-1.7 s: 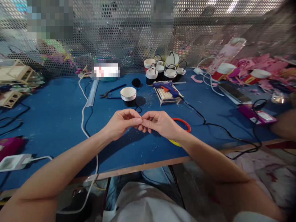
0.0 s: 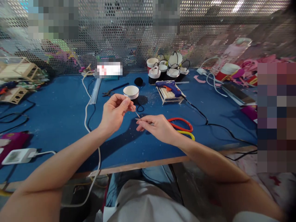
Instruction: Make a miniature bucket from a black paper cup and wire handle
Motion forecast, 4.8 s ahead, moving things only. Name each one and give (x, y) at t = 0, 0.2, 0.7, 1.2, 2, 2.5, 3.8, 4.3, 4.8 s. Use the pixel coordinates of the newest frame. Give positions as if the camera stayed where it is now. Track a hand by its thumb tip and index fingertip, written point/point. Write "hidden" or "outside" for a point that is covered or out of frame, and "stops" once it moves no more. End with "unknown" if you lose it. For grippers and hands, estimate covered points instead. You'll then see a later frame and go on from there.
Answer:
thin silver wire: (135, 111) (135, 111) (138, 114) (137, 114) (129, 104) (127, 101) (128, 103) (133, 108) (140, 111)
left hand: (131, 99)/(127, 101) (133, 101)/(130, 102) (139, 107)/(136, 109) (138, 107)/(135, 108) (133, 103)/(128, 105) (131, 102)/(127, 103) (130, 101)/(126, 102) (128, 99)/(124, 102) (123, 97)/(109, 82)
right hand: (140, 122)/(136, 128) (138, 123)/(136, 127) (140, 119)/(136, 124) (138, 125)/(137, 128) (138, 126)/(139, 130) (136, 126)/(135, 128) (138, 123)/(140, 127) (140, 119)/(141, 125) (145, 115)/(150, 124)

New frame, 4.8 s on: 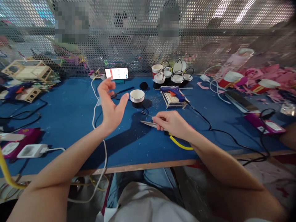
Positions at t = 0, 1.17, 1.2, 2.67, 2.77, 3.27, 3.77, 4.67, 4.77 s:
blue-handled pliers: (119, 94) (115, 81) (111, 74) (157, 114) (158, 115) (155, 116) stops
left hand: (132, 100)/(121, 86) (101, 85)/(101, 87) (101, 84)/(101, 87) (146, 110)/(148, 119) (147, 110)/(149, 118) (146, 113)/(151, 116) (147, 113)/(147, 120) stops
right hand: (152, 118)/(156, 127) (112, 82)/(114, 82) (113, 79)/(115, 80) (159, 122)/(152, 106) (159, 122)/(153, 105) (159, 122)/(152, 106) (159, 122)/(152, 109) stops

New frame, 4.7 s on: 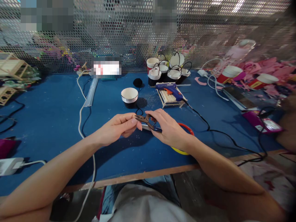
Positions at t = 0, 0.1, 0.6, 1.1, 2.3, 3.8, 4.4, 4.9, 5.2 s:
left hand: (139, 119)/(140, 129) (139, 120)/(139, 130) (139, 123)/(138, 133) (139, 122)/(138, 132) (140, 123)/(142, 128) (138, 118)/(140, 120) stops

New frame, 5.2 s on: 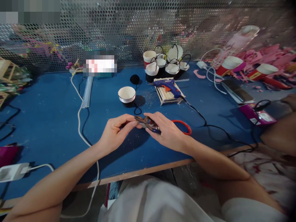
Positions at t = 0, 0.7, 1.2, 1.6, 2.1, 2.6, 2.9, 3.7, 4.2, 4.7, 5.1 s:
thin silver wire: hidden hidden (139, 122) (138, 120) (138, 120) (139, 121) (137, 121) (133, 112) (124, 124) (137, 105) (135, 109)
blue-handled pliers: (148, 123) (148, 123) (150, 121) (150, 122) (150, 121) (151, 122) (149, 122) (146, 115) (147, 114) (148, 109) (149, 110)
left hand: (137, 123)/(140, 124) (139, 122)/(141, 123) (137, 122)/(141, 124) (136, 124)/(138, 124) (137, 126)/(138, 125) (136, 125)/(139, 125) (134, 127)/(138, 128) (136, 118)/(131, 120) (136, 115)/(135, 115) (141, 112)/(135, 114) (141, 113)/(141, 114)
right hand: (147, 130)/(143, 115) (150, 129)/(144, 118) (148, 129)/(144, 119) (147, 130)/(144, 118) (147, 130)/(144, 119) (148, 129)/(144, 119) (147, 131)/(144, 121) (146, 123)/(144, 112) (145, 120)/(142, 112) (149, 117)/(146, 107) (149, 118)/(145, 111)

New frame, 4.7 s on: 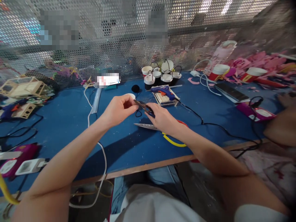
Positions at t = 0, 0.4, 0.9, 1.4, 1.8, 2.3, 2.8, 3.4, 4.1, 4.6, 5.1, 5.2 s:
thin silver wire: (136, 104) (133, 105) (129, 113) (125, 121) (129, 122) (135, 123) (136, 111) (134, 110) (137, 113) (133, 109) (134, 110) (130, 114)
left hand: (139, 108)/(134, 110) (137, 106)/(139, 109) (136, 107)/(133, 110) (130, 114)/(137, 115) (137, 110)/(132, 114) (139, 116)/(132, 119) (133, 112)/(136, 116) (135, 111)/(138, 115) (133, 112)/(136, 117) (134, 106)/(136, 113) (139, 115)/(135, 116) (135, 110)/(136, 116)
right hand: (147, 114)/(144, 106) (146, 114)/(143, 109) (148, 115)/(145, 109) (145, 118)/(141, 111) (148, 116)/(145, 109) (144, 117)/(141, 112) (146, 115)/(142, 110) (146, 114)/(143, 108) (147, 113)/(144, 107) stops

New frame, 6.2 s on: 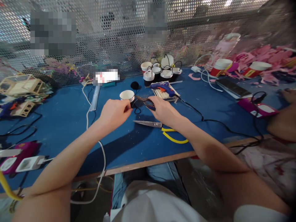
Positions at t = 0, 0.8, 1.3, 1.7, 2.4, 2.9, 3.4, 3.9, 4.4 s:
thin silver wire: (133, 105) (125, 114) (129, 110) (133, 103) (132, 106) (133, 104) (134, 115) (133, 112) (133, 101)
blue-handled pliers: (147, 102) (144, 108) (145, 107) (143, 108) (144, 105) (144, 106) (146, 105) (148, 106) (144, 108)
left hand: (133, 110)/(129, 112) (131, 108)/(135, 114) (133, 109)/(134, 114) (131, 109)/(128, 112) (133, 112)/(130, 114) (132, 111)/(127, 114) (138, 115)/(132, 121) (133, 114)/(132, 119) (134, 109)/(130, 112)
right hand: (150, 108)/(147, 101) (142, 115)/(138, 109) (142, 113)/(140, 108) (144, 112)/(142, 106) (145, 111)/(142, 104) (146, 111)/(144, 103) (145, 111)/(142, 105) (144, 110)/(141, 106) (142, 114)/(140, 106)

